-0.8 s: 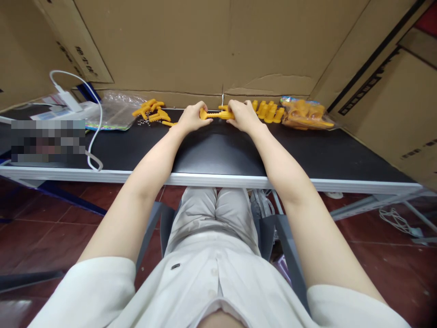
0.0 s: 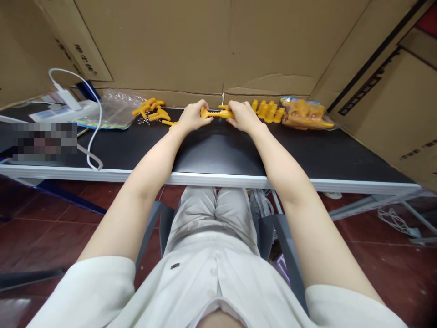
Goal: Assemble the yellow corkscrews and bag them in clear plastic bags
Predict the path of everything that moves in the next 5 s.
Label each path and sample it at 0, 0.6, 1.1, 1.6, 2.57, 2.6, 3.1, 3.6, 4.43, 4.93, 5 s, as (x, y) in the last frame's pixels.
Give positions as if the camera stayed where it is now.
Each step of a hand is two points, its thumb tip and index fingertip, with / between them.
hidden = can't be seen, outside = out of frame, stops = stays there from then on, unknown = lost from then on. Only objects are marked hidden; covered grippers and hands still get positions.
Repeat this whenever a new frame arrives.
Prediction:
yellow T-handle corkscrew: (208, 114) (208, 113) (208, 114) (205, 114) (208, 115) (208, 115) (206, 109) (225, 90) (224, 105) stops
yellow corkscrew sleeve: (227, 114) (227, 113) (227, 114) (225, 113) (227, 114) (227, 114) (225, 108) (237, 90) (233, 108) (233, 115) (233, 115)
yellow T-handle corkscrew: (168, 123) (168, 123) (168, 123) (168, 123) (168, 123) (168, 123) (168, 123) (168, 123) (168, 123) (175, 125) (177, 125)
left hand: (209, 120)/(207, 111) (210, 120)/(209, 109) (209, 121)/(209, 111) (206, 121)/(205, 111) (207, 121)/(208, 110) (206, 121)/(207, 110) (210, 118)/(209, 103) (204, 116)/(205, 118) (205, 119)/(205, 122) (190, 112)/(190, 109) (183, 112)/(183, 106)
right hand: (226, 118)/(225, 112) (225, 119)/(224, 113) (227, 121)/(224, 113) (227, 124)/(226, 109) (226, 125)/(227, 115) (226, 125)/(228, 115) (224, 101)/(231, 105) (224, 95)/(228, 85) (231, 109)/(228, 102) (250, 122)/(247, 119) (250, 124)/(246, 122)

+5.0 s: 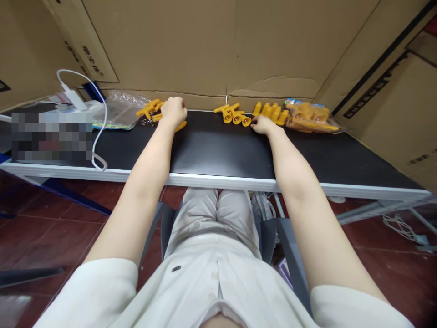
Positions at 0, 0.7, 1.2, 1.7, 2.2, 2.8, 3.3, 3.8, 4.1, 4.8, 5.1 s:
yellow T-handle corkscrew: hidden (166, 113) (185, 102) (193, 117) (198, 124) (202, 126) (202, 125) (202, 125) (201, 125) (207, 122) (209, 121)
yellow corkscrew sleeve: (257, 109) (257, 109) (257, 109) (257, 109) (257, 109) (256, 109) (256, 110) (261, 117) (260, 117) (238, 121) (231, 121)
left hand: (187, 114)/(187, 108) (181, 129)/(184, 122) (190, 105)/(187, 102) (197, 118)/(197, 116) (194, 126)/(196, 120) (199, 128)/(199, 125) (200, 128)/(199, 125) (200, 131)/(199, 125) (199, 130)/(199, 125) (203, 127)/(204, 122) (207, 125)/(208, 119)
right hand: (253, 127)/(249, 125) (251, 127)/(249, 127) (249, 128)/(248, 126) (251, 128)/(249, 126) (264, 105)/(260, 100) (258, 111)/(259, 104) (256, 104)/(258, 96) (252, 123)/(258, 119) (257, 127)/(258, 122) (241, 127)/(238, 120) (230, 127)/(228, 121)

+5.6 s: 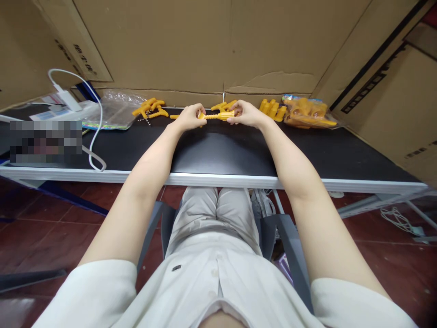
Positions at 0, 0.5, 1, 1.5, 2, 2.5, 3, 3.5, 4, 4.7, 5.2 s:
left hand: (203, 123)/(205, 116) (202, 121)/(205, 112) (202, 122)/(205, 115) (203, 121)/(205, 113) (205, 121)/(207, 110) (207, 120)/(205, 112) (208, 121)/(206, 112) (209, 121)/(208, 109) (209, 122)/(207, 108) (209, 122)/(207, 106) (208, 118)/(208, 105)
right hand: (220, 124)/(227, 113) (225, 97)/(228, 116) (223, 117)/(230, 113) (225, 93)/(229, 118) (223, 107)/(229, 115) (223, 104)/(230, 117) (224, 101)/(228, 118) (226, 95)/(229, 119) (224, 110)/(230, 112) (231, 106)/(234, 112) (230, 104)/(234, 109)

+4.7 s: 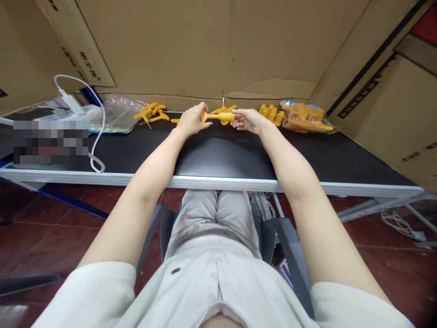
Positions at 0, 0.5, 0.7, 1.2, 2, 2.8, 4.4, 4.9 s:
yellow T-handle corkscrew: (208, 117) (208, 115) (208, 114) (208, 116) (243, 95) (218, 113) stops
yellow corkscrew sleeve: (227, 117) (228, 116) (229, 115) (228, 116) (257, 100) (225, 119) stops
yellow T-handle corkscrew: (175, 121) (175, 121) (175, 121) (175, 121) (175, 121) hidden (204, 130) (207, 125)
yellow corkscrew sleeve: (263, 109) (263, 109) (263, 109) (263, 109) (263, 109) (263, 109) hidden (238, 124)
left hand: (209, 126)/(207, 111) (208, 123)/(208, 109) (208, 122)/(208, 109) (211, 124)/(209, 109) (202, 118)/(201, 106) (192, 122)/(193, 115) (203, 134)/(199, 131) (204, 131)/(205, 127)
right hand: (230, 111)/(233, 116) (230, 109)/(233, 114) (231, 109)/(233, 115) (224, 110)/(229, 117) (247, 100)/(250, 94) (236, 119)/(237, 118) unknown

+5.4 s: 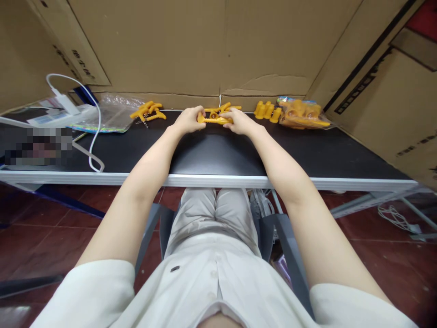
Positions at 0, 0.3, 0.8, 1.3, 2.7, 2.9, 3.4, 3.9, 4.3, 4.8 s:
right hand: (224, 126)/(217, 118) (220, 123)/(220, 113) (221, 123)/(222, 116) (219, 112)/(232, 115) (224, 104)/(227, 116) (224, 115)/(229, 111) (226, 97)/(229, 120) (222, 108)/(229, 115) (225, 99)/(226, 117) (226, 106)/(228, 110)

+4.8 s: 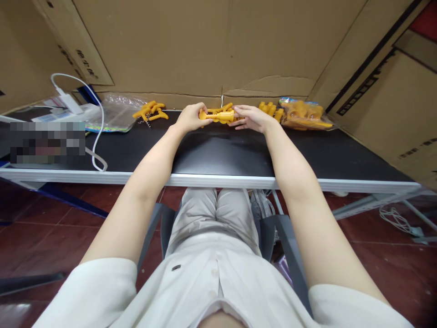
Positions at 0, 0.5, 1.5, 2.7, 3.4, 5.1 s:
yellow T-handle corkscrew: (206, 116) (207, 116) (208, 116) (241, 97) (231, 110) (231, 109)
yellow corkscrew sleeve: (227, 116) (228, 116) (229, 115) (256, 101) (238, 116) (238, 116)
right hand: (228, 107)/(230, 110) (225, 107)/(231, 114) (231, 107)/(234, 114) (239, 97)/(247, 93) (229, 125)/(233, 105) (230, 129)/(230, 109)

